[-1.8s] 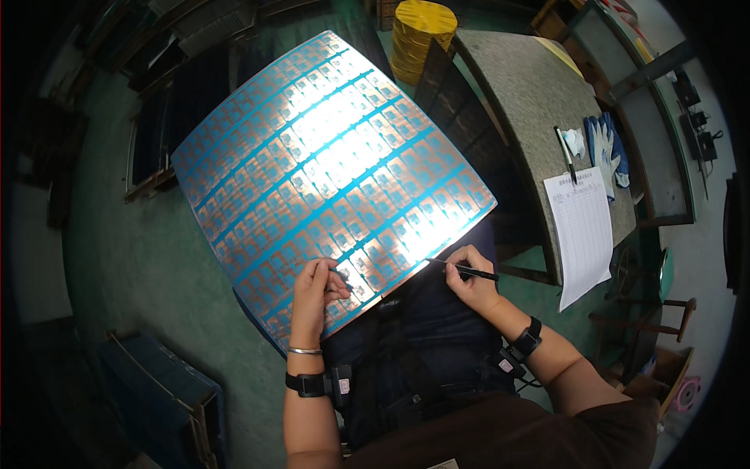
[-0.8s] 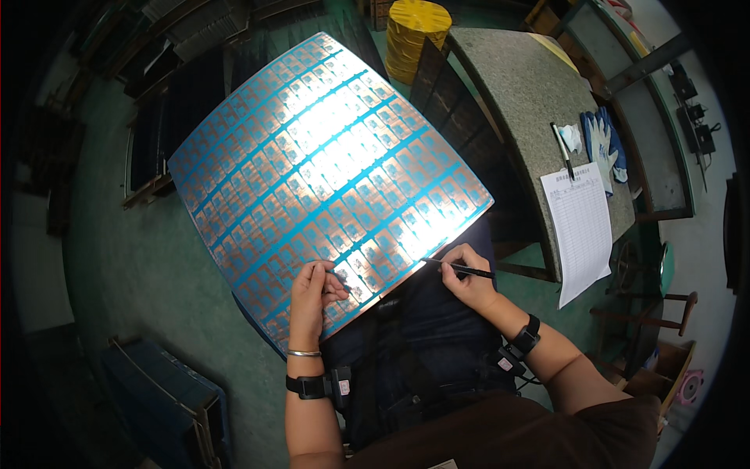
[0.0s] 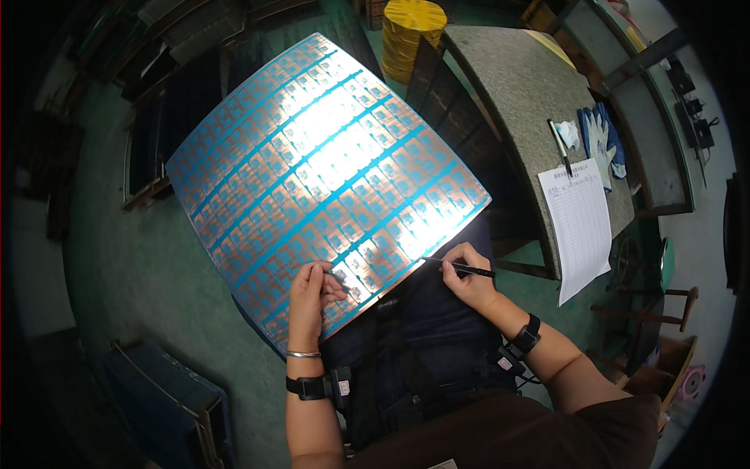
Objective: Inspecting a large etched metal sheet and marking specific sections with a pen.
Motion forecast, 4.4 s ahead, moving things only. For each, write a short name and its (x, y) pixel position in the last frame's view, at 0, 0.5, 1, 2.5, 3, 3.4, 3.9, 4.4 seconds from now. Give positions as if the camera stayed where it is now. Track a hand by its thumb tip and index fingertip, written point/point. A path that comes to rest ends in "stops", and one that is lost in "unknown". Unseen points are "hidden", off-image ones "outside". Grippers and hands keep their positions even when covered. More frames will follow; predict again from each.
black marking pen: (462, 267) (478, 256) (478, 257) (485, 254) (484, 253) (484, 252) (485, 251) hidden
right hand: (444, 262)/(450, 262) (461, 248)/(465, 249) (459, 248)/(465, 248) (468, 242)/(473, 245) stops

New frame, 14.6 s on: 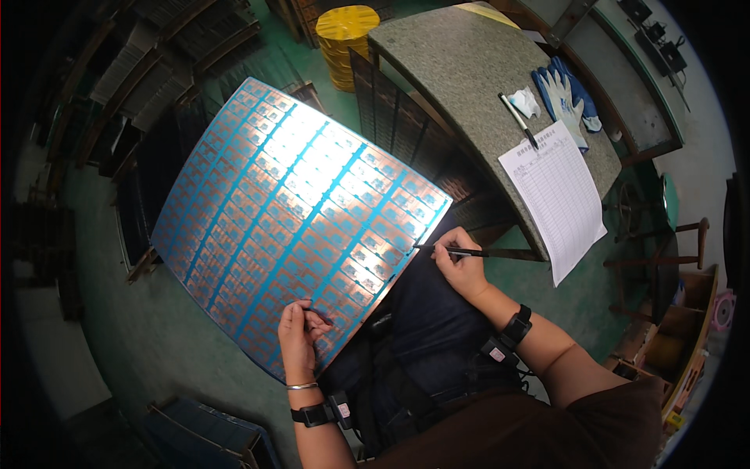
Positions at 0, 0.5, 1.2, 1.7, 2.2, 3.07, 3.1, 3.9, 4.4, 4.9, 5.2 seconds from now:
black marking pen: (455, 250) (454, 250) (451, 254) (441, 252) (438, 262) (412, 325) (412, 324) (401, 336) (540, 145) (533, 140) (526, 157)
black pen cap: (316, 311) (316, 311) (317, 311) (322, 324) (335, 337) (377, 348) (377, 349) hidden hidden hidden hidden
left hand: (295, 305)/(309, 304) (295, 305)/(308, 304) (295, 305)/(309, 303) (311, 317)/(323, 319) (344, 334)/(354, 327) (384, 354)/(396, 343) (384, 355)/(396, 343) (346, 342)/(351, 307) (298, 329)/(303, 318) (245, 349)/(248, 345) (251, 343)/(256, 345)
right hand: (436, 246)/(441, 247) (437, 245)/(442, 245) (432, 253)/(438, 253) (428, 253)/(432, 255) (418, 268)/(423, 264) (394, 342)/(393, 335) (393, 345)/(389, 339) (370, 352)/(352, 345) (532, 143)/(536, 153) (522, 135)/(524, 126) (428, 176)/(421, 153)

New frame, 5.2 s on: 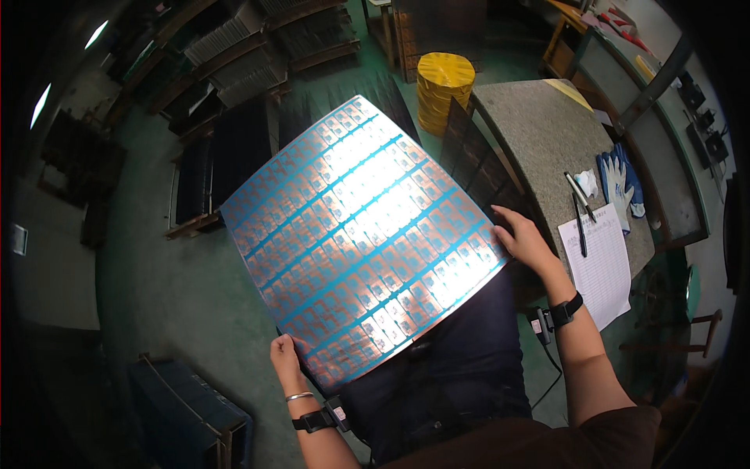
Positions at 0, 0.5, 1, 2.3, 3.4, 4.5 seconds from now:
large copper sheet with blue etched pattern: (362, 236) (345, 219) (375, 189) (349, 203) (360, 224) (347, 207)
left hand: (285, 335)/(289, 338) (244, 350)/(263, 356) (212, 342)/(230, 326) (225, 368)/(225, 361) (219, 372)/(236, 376) (211, 375)/(214, 367)
right hand: (499, 228)/(497, 207) (507, 221)/(498, 213) (546, 190)/(528, 181) (585, 199)/(552, 187) (539, 196)/(528, 192) (575, 186)/(567, 166)

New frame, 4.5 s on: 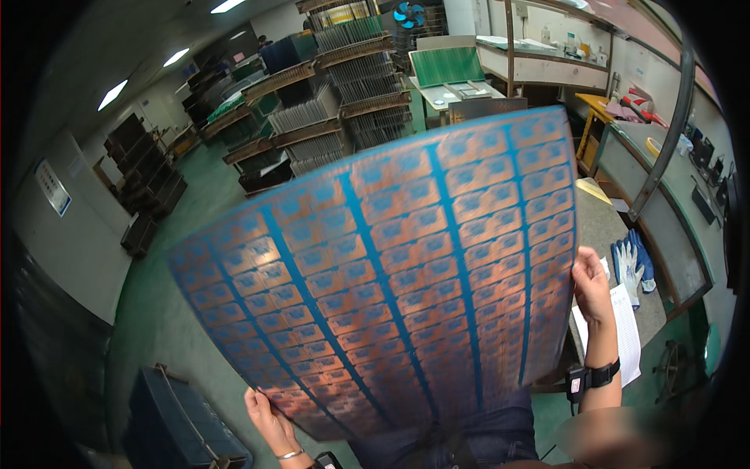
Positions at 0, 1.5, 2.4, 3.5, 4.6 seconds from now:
large copper sheet with blue etched pattern: (398, 287) (410, 282) (415, 263) (398, 236) (402, 247)
left hand: (254, 391)/(259, 386) (321, 348)/(314, 317) (348, 387)/(328, 351) (364, 418)/(344, 374) (313, 384)/(315, 380)
right hand: (575, 265)/(571, 252) (567, 292)/(554, 281) (567, 294)/(557, 291) (569, 294)/(551, 286) (560, 304)/(544, 293)

